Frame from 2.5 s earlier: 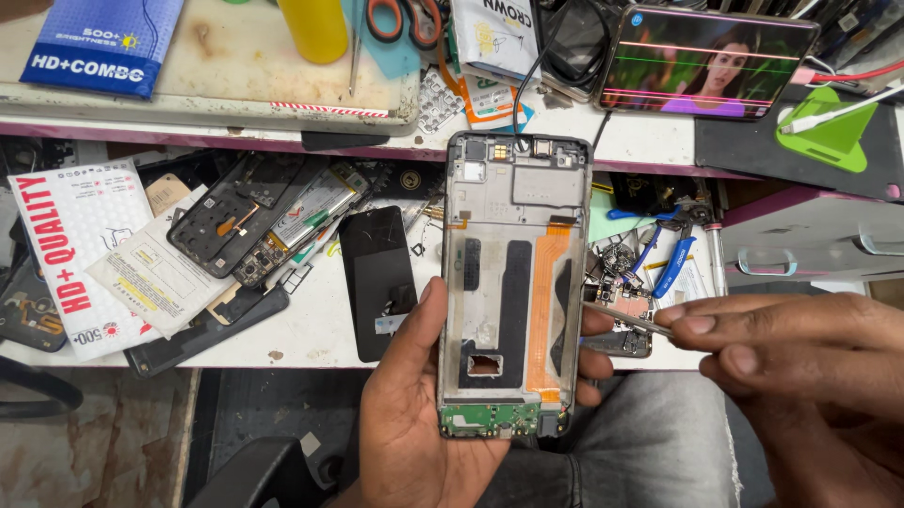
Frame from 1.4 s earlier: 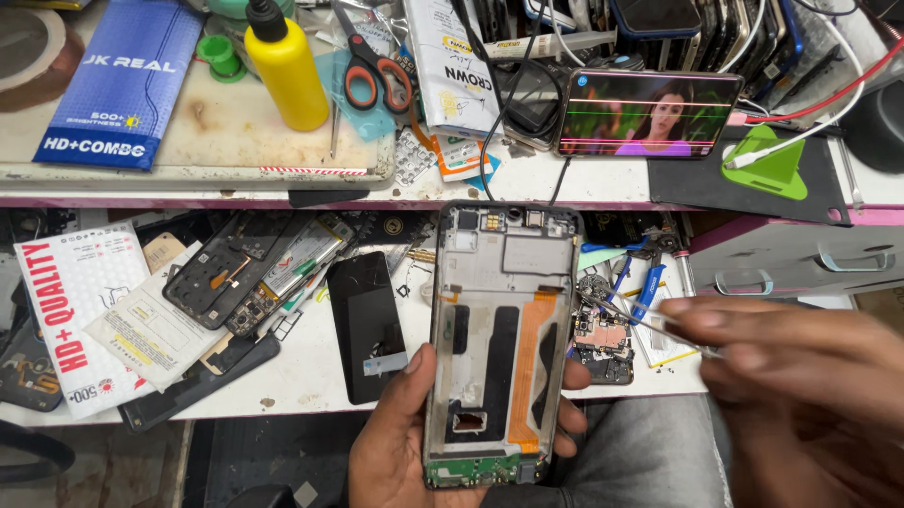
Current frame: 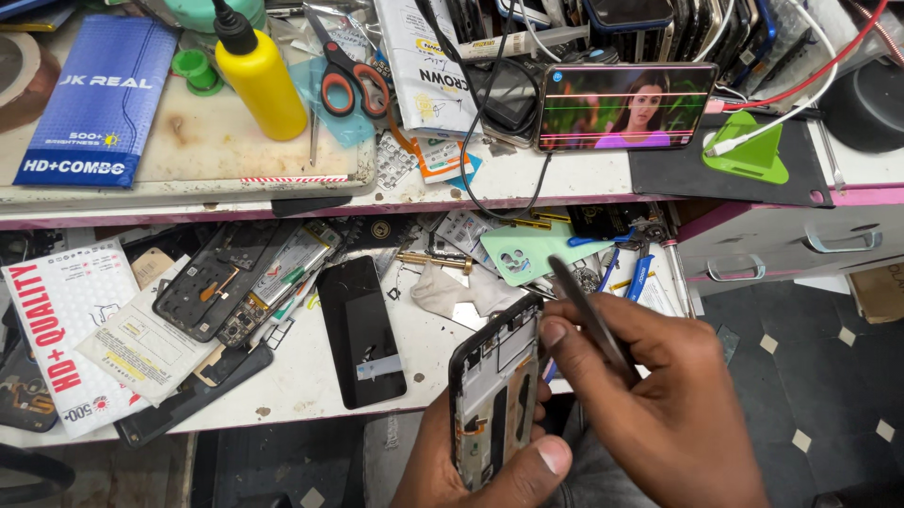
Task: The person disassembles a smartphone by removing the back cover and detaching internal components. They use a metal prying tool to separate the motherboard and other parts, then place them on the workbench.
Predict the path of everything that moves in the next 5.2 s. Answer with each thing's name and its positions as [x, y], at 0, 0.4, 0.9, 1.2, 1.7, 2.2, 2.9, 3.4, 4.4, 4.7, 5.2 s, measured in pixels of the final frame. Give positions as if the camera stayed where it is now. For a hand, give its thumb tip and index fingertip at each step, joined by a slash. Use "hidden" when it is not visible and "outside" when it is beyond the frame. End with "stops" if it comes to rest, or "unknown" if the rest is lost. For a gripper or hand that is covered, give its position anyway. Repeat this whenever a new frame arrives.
opened smartphone chassis with orange flex cable: [497, 402] [489, 403] [485, 407] [464, 388] [460, 393] [461, 393] [529, 447] [527, 450] [529, 451] [526, 448] [529, 442]
metal tweezers: [593, 320] [606, 303] [607, 280] [650, 236] [589, 296] [590, 291] [641, 310] [620, 313] [615, 310] [605, 312] [602, 327]
motherboard with copper shield: [593, 327] [593, 327] [593, 327] [593, 327] [586, 324] [581, 323] [562, 353] [562, 364] [562, 361] [557, 363] [551, 364]
left hand: [548, 448]/[518, 357] [533, 434]/[520, 358] [512, 421]/[542, 355] [475, 353]/[513, 331] [467, 332]/[497, 346] [473, 331]/[501, 345] [484, 352]/[565, 417] [482, 352]/[569, 422] [489, 354]/[566, 417] [485, 352]/[561, 408] [489, 356]/[561, 396]
right hand: [556, 338]/[552, 324] [564, 328]/[551, 324] [591, 301]/[553, 305] [640, 259]/[626, 284] [581, 322]/[577, 304] [582, 315]/[582, 313] [593, 347]/[583, 323] [587, 339]/[564, 319] [581, 338]/[559, 317] [576, 342]/[555, 321] [567, 352]/[543, 326]

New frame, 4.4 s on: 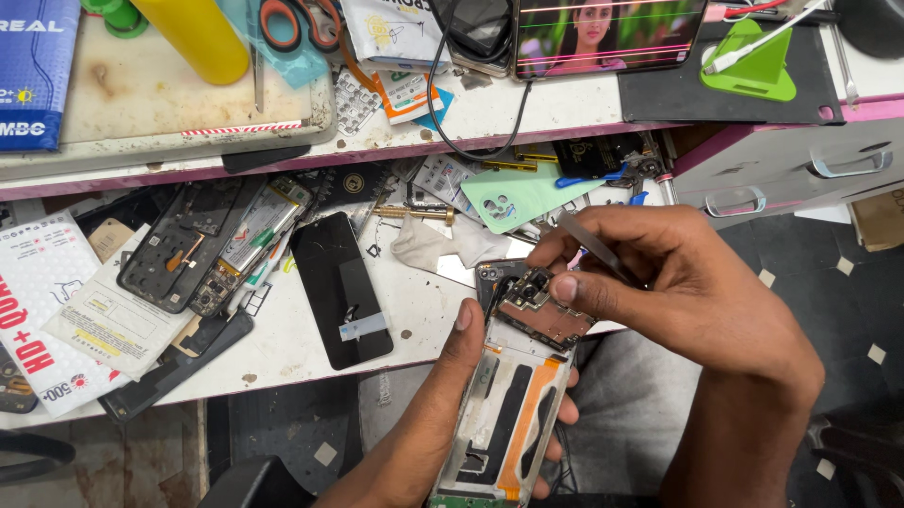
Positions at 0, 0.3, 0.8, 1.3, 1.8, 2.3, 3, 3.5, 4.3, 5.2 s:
opened smartphone chassis with orange flex cable: [510, 406] [507, 403] [510, 397] [509, 390] [518, 396] [519, 407] [510, 391] [501, 394] [477, 393] [445, 382]
metal tweezers: [600, 251] [589, 254] [586, 272] [593, 264] [596, 261] [591, 289] [577, 277] [560, 267] [670, 254] [694, 276]
motherboard with copper shield: [542, 310] [538, 313] [531, 315] [529, 309] [534, 309] [521, 339] [514, 348] [501, 324] [470, 328] [423, 306]
left hand: [462, 307]/[551, 369] [458, 306]/[546, 360] [462, 310]/[547, 348] [472, 315]/[545, 352] [467, 315]/[551, 339] [527, 363]/[541, 347] [528, 357]/[555, 346] [513, 333]/[548, 333] [479, 329]/[505, 321] [433, 309]/[464, 291]
right hand: [562, 284]/[539, 263] [557, 289]/[535, 268] [546, 301]/[521, 274] [559, 299]/[547, 276] [542, 332]/[532, 266] [540, 338]/[525, 288] [545, 316]/[530, 301] [528, 292]/[503, 274] [715, 176]/[627, 203] [618, 299]/[634, 279]

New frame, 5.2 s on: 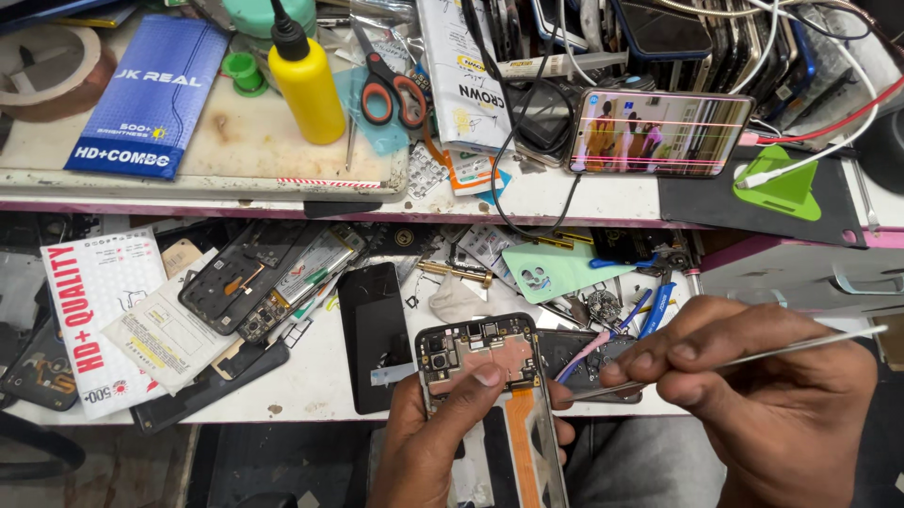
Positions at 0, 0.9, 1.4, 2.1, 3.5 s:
metal tweezers: [734, 361] [723, 390] [737, 357] [713, 371] [675, 383]
motherboard with copper shield: [480, 357] [483, 362] [482, 364] [484, 365] [476, 414]
left hand: [495, 361]/[513, 348] [502, 371]/[527, 351] [501, 374]/[525, 349] [502, 376]/[532, 354] [539, 406]/[538, 395]
right hand: [666, 373]/[680, 357] [630, 377]/[652, 370] [676, 349]/[695, 343] [637, 364]/[661, 352] [661, 383]/[668, 377]

